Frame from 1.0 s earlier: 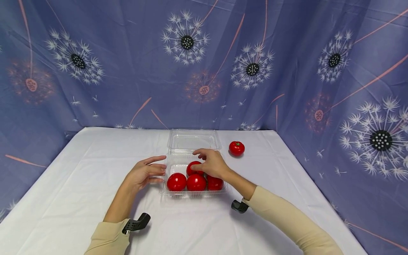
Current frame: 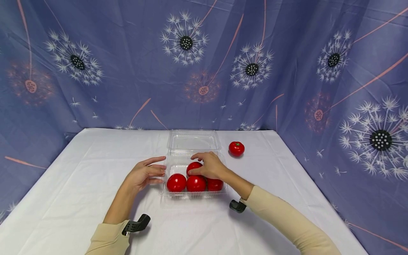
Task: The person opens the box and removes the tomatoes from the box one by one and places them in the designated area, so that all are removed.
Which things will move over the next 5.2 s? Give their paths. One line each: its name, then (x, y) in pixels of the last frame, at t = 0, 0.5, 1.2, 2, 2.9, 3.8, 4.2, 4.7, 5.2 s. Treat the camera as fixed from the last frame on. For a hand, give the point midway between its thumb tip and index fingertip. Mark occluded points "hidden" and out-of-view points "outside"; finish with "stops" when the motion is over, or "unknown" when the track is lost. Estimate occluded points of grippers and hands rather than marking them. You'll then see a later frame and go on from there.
red tomato: (195, 169) (195, 170) (194, 169) (194, 169) (194, 167) (194, 159) (197, 155) stops
right hand: (190, 167) (190, 167) (190, 169) (188, 169) (188, 166) (190, 155) (193, 152) stops

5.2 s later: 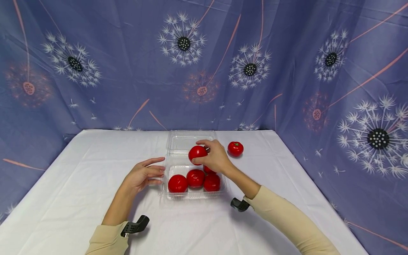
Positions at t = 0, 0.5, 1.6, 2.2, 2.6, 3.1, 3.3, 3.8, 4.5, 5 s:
red tomato: (198, 154) (199, 154) (200, 154) (202, 154) (202, 154) (202, 154) (203, 154) (208, 152) (217, 146) (230, 143)
right hand: (194, 152) (195, 154) (196, 154) (197, 153) (198, 155) (198, 154) (199, 154) (206, 151) (216, 145) (230, 142)

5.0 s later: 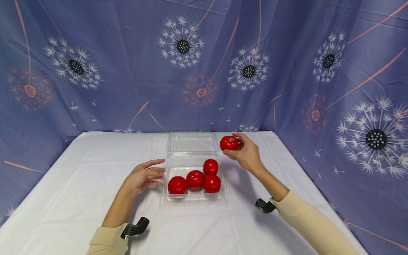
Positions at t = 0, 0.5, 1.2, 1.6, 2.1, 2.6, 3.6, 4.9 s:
red tomato: (229, 144) (241, 141) (253, 141) (256, 144) (255, 148) (254, 149) stops
right hand: (229, 143) (243, 139) (255, 139) (257, 142) (256, 146) (256, 148) (255, 149) (258, 143)

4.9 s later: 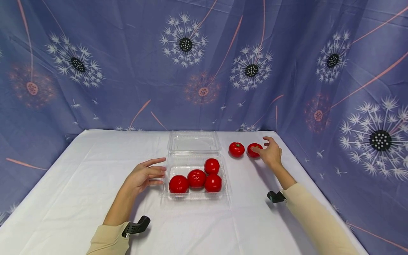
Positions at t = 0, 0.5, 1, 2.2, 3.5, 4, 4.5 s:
right hand: (260, 143) (253, 134) (235, 137) (212, 157) (209, 166) stops

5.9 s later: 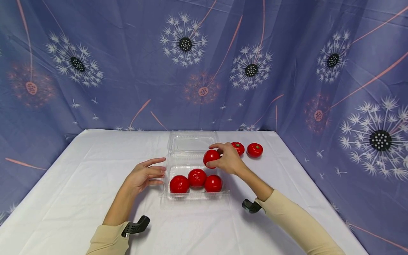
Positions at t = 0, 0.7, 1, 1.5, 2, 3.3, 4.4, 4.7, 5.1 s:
red tomato: (212, 159) (214, 157) (214, 155) (215, 155) (216, 154) (232, 154) (241, 159) stops
right hand: (208, 157) (210, 155) (211, 153) (212, 153) (212, 153) (229, 153) (240, 159) stops

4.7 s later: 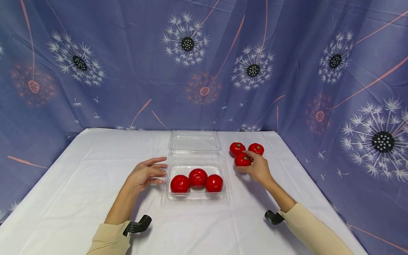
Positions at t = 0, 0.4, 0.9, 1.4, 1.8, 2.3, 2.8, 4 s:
right hand: (241, 160) (242, 161) (243, 161) (242, 162) (243, 163) (243, 164) (242, 165) (230, 153)

